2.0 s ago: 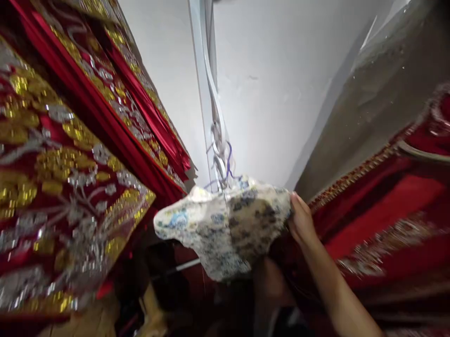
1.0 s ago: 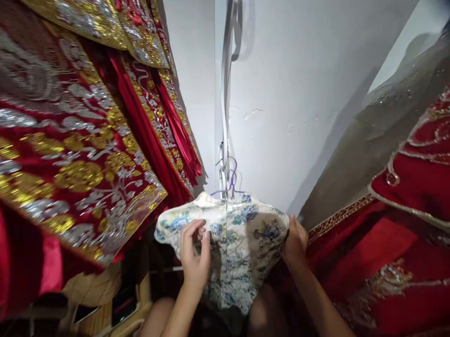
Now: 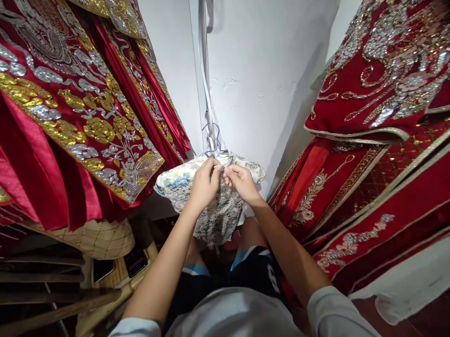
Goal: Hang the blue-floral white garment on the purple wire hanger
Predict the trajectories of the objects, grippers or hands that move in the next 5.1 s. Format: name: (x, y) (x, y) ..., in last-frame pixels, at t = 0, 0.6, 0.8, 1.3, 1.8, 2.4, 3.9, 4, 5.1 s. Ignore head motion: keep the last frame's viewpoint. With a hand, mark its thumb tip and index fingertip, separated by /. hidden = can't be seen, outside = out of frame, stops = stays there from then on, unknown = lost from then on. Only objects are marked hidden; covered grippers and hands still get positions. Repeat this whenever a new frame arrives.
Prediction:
blue-floral white garment: (213, 204) (217, 197) (221, 206) (221, 241) (212, 221) (211, 210) (217, 199) (216, 195) (232, 211)
purple wire hanger: (214, 153) (214, 153) (214, 153) (214, 153) (214, 153) (214, 153) (218, 151) (218, 144) (210, 162)
left hand: (221, 166)/(222, 171) (162, 197)/(163, 198) (180, 208)/(179, 207) (221, 210)/(223, 211) (191, 220)/(185, 231) (170, 181)/(172, 189) (170, 170)/(163, 162) (172, 165)/(163, 155) (210, 177)/(201, 156)
right hand: (224, 168)/(225, 178) (219, 205)/(219, 214) (227, 213)/(228, 223) (220, 222)/(217, 225) (220, 178)/(214, 176) (240, 179)/(244, 184) (261, 160)/(257, 164) (266, 157)/(262, 161) (269, 215)/(250, 207)

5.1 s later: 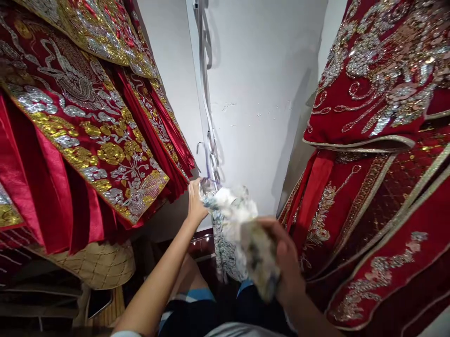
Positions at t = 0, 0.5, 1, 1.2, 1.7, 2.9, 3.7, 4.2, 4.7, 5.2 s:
blue-floral white garment: (236, 229) (212, 217) (208, 236) (201, 229) (206, 228) (215, 220) (215, 222) (227, 226) (233, 255) (227, 256)
right hand: (274, 234)/(254, 225) (281, 224)/(270, 229) (230, 242)/(236, 256) (223, 244)/(233, 257) (227, 250)/(237, 262) (216, 215)/(218, 224) (217, 201)/(221, 208) (220, 239)/(225, 249) (235, 227)/(225, 236) (235, 228)/(237, 229)

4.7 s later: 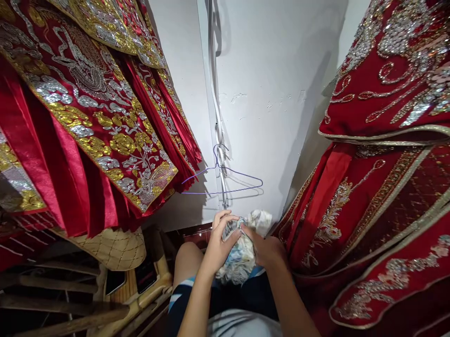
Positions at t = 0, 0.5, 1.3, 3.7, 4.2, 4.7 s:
blue-floral white garment: (239, 248) (232, 249) (223, 229) (192, 267) (219, 212) (216, 221)
purple wire hanger: (221, 180) (221, 180) (221, 180) (199, 228) (219, 172) (223, 172)
left hand: (238, 231)/(240, 224) (220, 271)/(219, 257) (188, 209)/(189, 209) unknown
right hand: (241, 221)/(231, 229) (241, 223)/(244, 223) (243, 195)/(250, 199) (259, 205)/(252, 209) (280, 183)/(274, 182) (235, 227)/(238, 230)

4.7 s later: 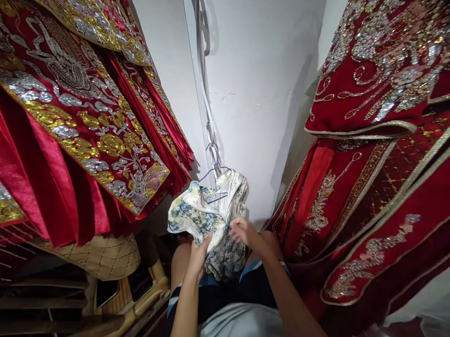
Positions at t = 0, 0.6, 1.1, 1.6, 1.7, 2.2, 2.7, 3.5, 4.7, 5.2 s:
blue-floral white garment: (212, 220) (213, 213) (216, 212) (220, 216) (221, 216) (227, 210) (241, 221) (216, 233) (228, 219) (233, 211)
purple wire hanger: (214, 181) (214, 181) (214, 181) (214, 181) (214, 181) (214, 181) (214, 181) (214, 181) (214, 181) (220, 171)
left hand: (212, 233)/(208, 226) (216, 239)/(205, 231) (225, 235)/(225, 241) (219, 189)/(221, 184) (221, 186)/(222, 190) unknown
right hand: (231, 224)/(234, 227) (223, 237)/(223, 245) (224, 184)/(223, 190) (223, 188)/(222, 195) (224, 190)/(223, 196) (228, 227)/(229, 237) unknown

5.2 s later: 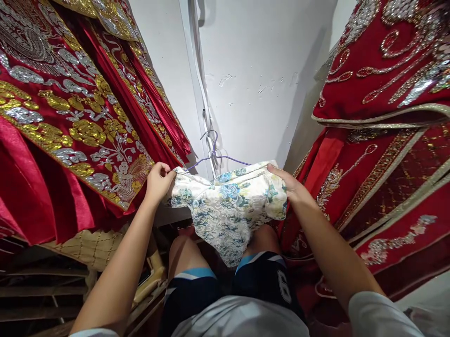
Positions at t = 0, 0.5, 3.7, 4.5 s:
blue-floral white garment: (229, 206) (225, 210) (206, 214) (208, 209)
purple wire hanger: (217, 164) (215, 166) (195, 166) (195, 166)
left hand: (175, 173)/(172, 173) (177, 178)/(179, 181) (200, 232)/(193, 226) (224, 238)/(223, 245)
right hand: (259, 167)/(253, 174) (272, 169)/(263, 172) (229, 229)/(236, 244) (212, 168)/(211, 176)

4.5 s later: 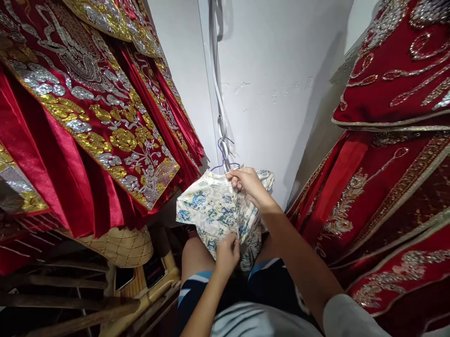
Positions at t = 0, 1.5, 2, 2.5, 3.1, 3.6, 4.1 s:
blue-floral white garment: (224, 212) (239, 213) (242, 231) (247, 241) (214, 222) (220, 222) (226, 226)
purple wire hanger: (225, 166) (225, 166) (225, 166) (225, 166) (225, 166) (225, 166) (239, 172)
left hand: (238, 242)/(238, 249) (217, 222)/(216, 225) (235, 211)/(239, 217) unknown
right hand: (228, 171)/(228, 179) (251, 228)/(254, 238) (245, 211)/(232, 214) (249, 224)/(245, 218) (232, 185)/(231, 187) (241, 193)/(246, 197) (243, 199)/(247, 204)

